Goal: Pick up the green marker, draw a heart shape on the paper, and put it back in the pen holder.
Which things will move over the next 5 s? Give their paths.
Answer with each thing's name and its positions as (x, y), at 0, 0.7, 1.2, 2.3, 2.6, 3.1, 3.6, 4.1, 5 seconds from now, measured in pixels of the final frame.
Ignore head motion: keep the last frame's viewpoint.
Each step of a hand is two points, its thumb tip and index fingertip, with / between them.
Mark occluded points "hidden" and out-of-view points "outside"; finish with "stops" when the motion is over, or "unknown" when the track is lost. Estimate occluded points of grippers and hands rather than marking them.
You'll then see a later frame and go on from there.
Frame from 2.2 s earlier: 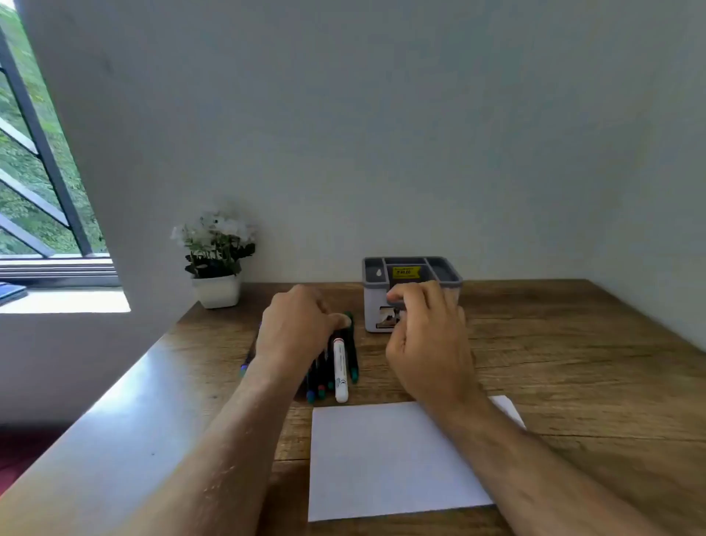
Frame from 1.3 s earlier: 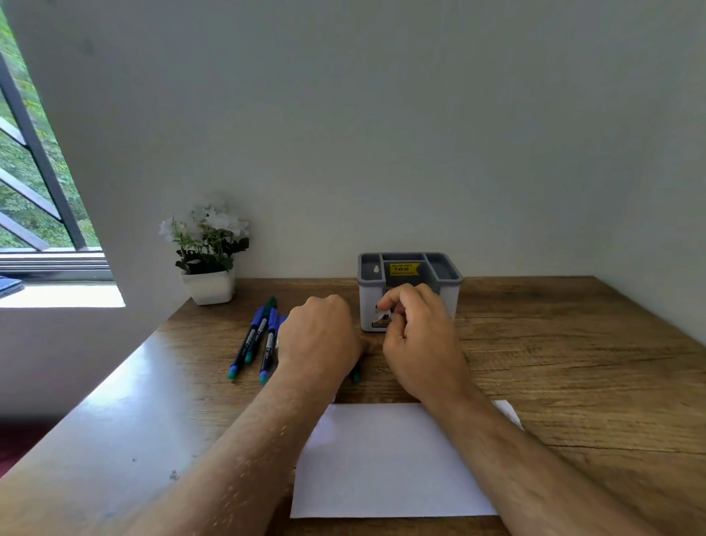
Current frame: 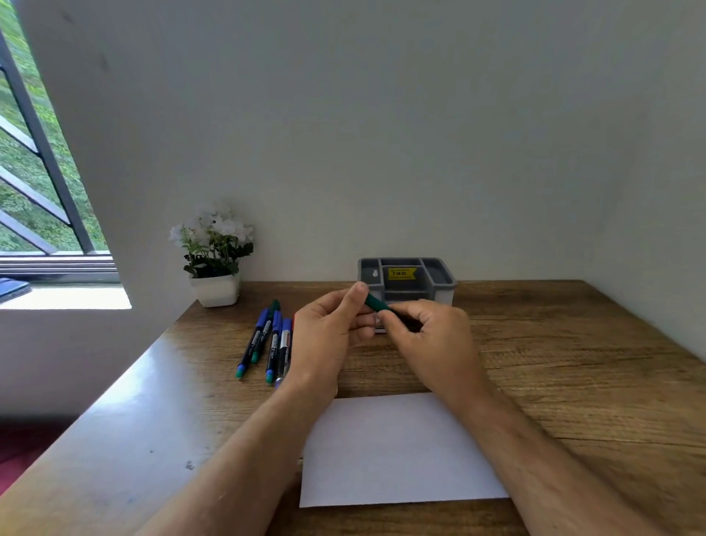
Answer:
green-capped marker: (395, 314) (445, 321) (415, 309) (420, 354) (412, 349) (409, 349) (408, 351) (409, 354) (441, 330)
white sheet of paper: (410, 448) (428, 436) (468, 430) (458, 430) stops
left hand: (363, 288)/(373, 296) (381, 341)/(397, 342) (429, 424)/(428, 391) (366, 378)/(376, 375) (365, 379)/(376, 372) (360, 374)/(373, 369) (360, 374)/(372, 369) (358, 374)/(372, 370) (348, 295)/(359, 289)
right hand: (384, 309)/(381, 301) (425, 306)/(431, 323) (416, 309)/(408, 289) (372, 378)/(381, 377) (366, 375)/(385, 380) (361, 373)/(381, 380) (363, 374)/(381, 381) (366, 379)/(387, 385) (428, 319)/(412, 320)

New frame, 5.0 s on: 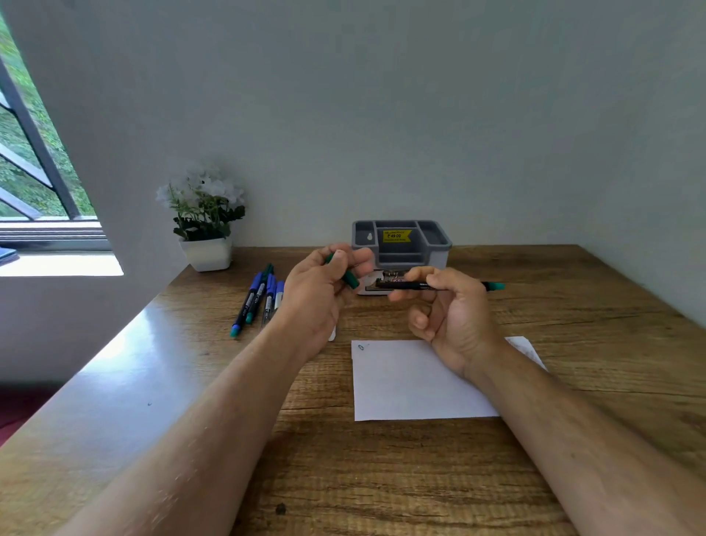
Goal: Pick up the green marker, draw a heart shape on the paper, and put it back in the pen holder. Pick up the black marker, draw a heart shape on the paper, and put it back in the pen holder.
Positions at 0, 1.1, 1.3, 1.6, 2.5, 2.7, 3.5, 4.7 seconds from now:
green-capped marker: (436, 286) (393, 274) (383, 273) (379, 276) (363, 186) (367, 190) (361, 211) (358, 216)
left hand: (342, 254)/(354, 247) (355, 262)/(344, 257) (345, 256)/(329, 254) (346, 258)/(326, 255) (356, 173)/(332, 150) (363, 166)/(346, 142) (369, 207)/(355, 175) (339, 295)/(323, 289)
right hand: (423, 276)/(407, 277) (408, 276)/(400, 270) (397, 275)/(391, 277) (398, 273)/(387, 293) (429, 248)/(388, 272) (427, 249)/(384, 276) (413, 253)/(376, 285) (402, 244)/(369, 291)

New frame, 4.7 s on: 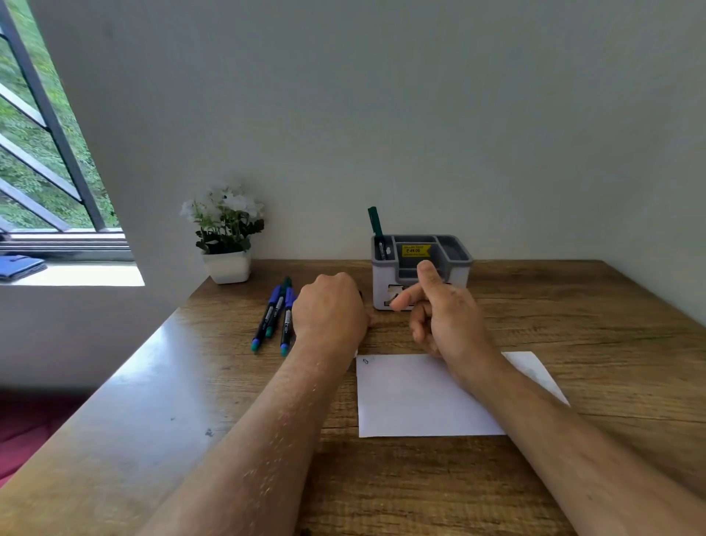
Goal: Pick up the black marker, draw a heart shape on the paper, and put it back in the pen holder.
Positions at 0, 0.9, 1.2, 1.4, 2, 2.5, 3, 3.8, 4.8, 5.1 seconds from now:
white marker with black cap: hidden (420, 291) (431, 289) (409, 277) (429, 293) (439, 292) (442, 273) (448, 303) (416, 315) (414, 318)
white sheet of paper: (455, 395) (455, 395) (455, 395) (455, 395) (455, 395) (455, 395) (455, 395) (461, 382) stops
left hand: (358, 310)/(341, 303) (419, 280)/(421, 292) (406, 269)/(406, 274) (394, 247)/(399, 256) (396, 260)/(397, 265) (359, 251)/(368, 253) (377, 292)/(404, 286) (406, 371)/(401, 345) (371, 365)/(381, 340) (370, 365)/(380, 338)
right hand: (425, 261)/(391, 307) (422, 266)/(403, 278) (425, 266)/(407, 275) (412, 279)/(400, 286) (403, 285)/(403, 287) (410, 279)/(417, 305) (442, 267)/(427, 262) (411, 289)/(411, 300) (384, 332)/(395, 338) (381, 335)/(395, 341)

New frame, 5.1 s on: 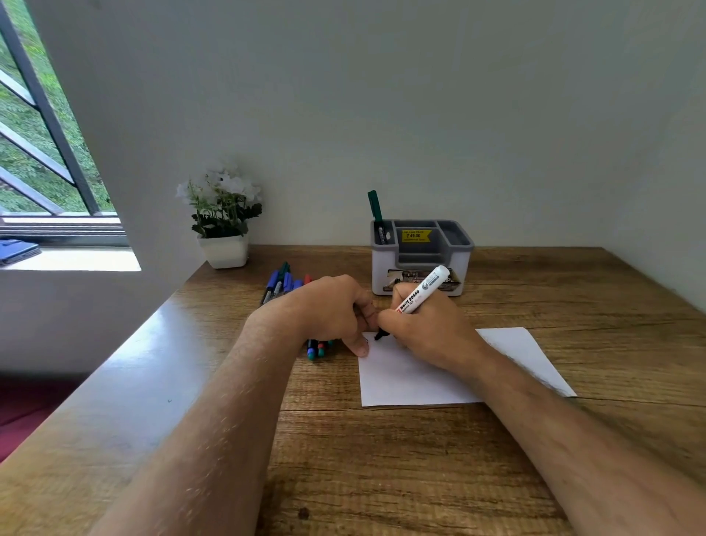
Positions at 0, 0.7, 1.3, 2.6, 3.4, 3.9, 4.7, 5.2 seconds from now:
white marker with black cap: (414, 301) (413, 301) (416, 303) (453, 279) (422, 269) (411, 269) (404, 269) (400, 225)
left hand: (369, 349)/(379, 323) (369, 349)/(377, 324) (369, 350)/(377, 326) (355, 251)/(351, 231) (357, 253)/(376, 244) (356, 246)/(357, 244) (360, 252)/(362, 245) (390, 212)/(359, 180)
right hand: (380, 318)/(394, 325) (379, 316)/(391, 323) (379, 321)/(396, 328) (447, 268)/(432, 277) (438, 264)/(424, 263) (414, 275)/(410, 264) (420, 268)/(409, 277) (449, 253)/(422, 273)

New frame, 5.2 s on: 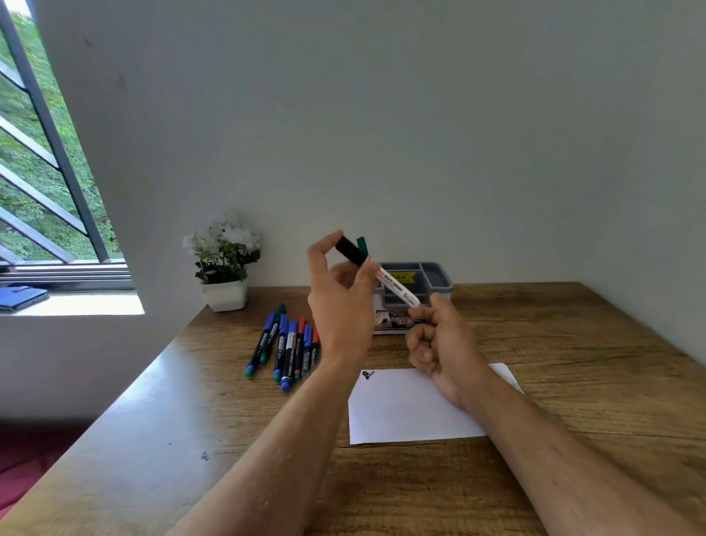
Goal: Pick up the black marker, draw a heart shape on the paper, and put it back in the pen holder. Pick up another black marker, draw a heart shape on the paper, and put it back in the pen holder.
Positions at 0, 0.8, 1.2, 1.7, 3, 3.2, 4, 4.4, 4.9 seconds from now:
white marker with black cap: (381, 274) (392, 235) (390, 243) (385, 256) stops
black marker with teal end: hidden hidden hidden hidden (322, 368) (329, 368) (383, 317) (386, 310) (387, 307)
left hand: (372, 262)/(343, 235) (392, 235)/(391, 198) (391, 252)/(386, 220) (367, 248)/(364, 240) (335, 327)/(319, 318) (340, 331)/(324, 324) (382, 298)/(374, 302) (361, 273)/(370, 283) (366, 276)/(371, 286)
right hand: (429, 296)/(406, 315) (413, 297)/(394, 331) (411, 294)/(390, 333) (408, 297)/(390, 333) (399, 295)/(382, 331) (397, 296)/(382, 334) (377, 311)/(380, 304) (386, 309)/(381, 301) (381, 301)/(376, 311)

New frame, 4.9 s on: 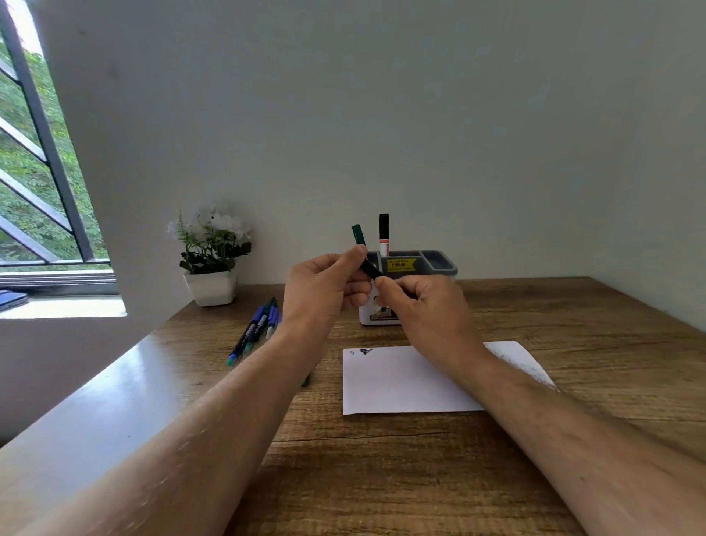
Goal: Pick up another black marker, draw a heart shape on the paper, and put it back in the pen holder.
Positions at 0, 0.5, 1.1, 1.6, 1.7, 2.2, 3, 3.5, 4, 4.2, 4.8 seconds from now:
black marker with teal end: (386, 283) (399, 283) (423, 301) (430, 306) (421, 312) (414, 306) (413, 308) (409, 309) (416, 306) (435, 295) (445, 289)
left hand: (363, 248)/(369, 261) (333, 249)/(342, 252) (346, 278)/(369, 273) (373, 362)/(372, 340) (372, 363)/(370, 344) (373, 363)/(373, 345) (371, 363)/(372, 347) (370, 363)/(371, 345) (370, 363)/(374, 347) (360, 321)/(373, 314) (354, 279)/(360, 275)
right hand: (380, 276)/(374, 291) (393, 269)/(396, 310) (416, 277)/(402, 259) (386, 295)/(384, 311) (378, 317)/(375, 322) (372, 336)/(383, 343) (366, 333)/(385, 344) (362, 334)/(382, 344) (376, 328)/(390, 337) (388, 309)/(398, 316) (416, 279)/(405, 280)

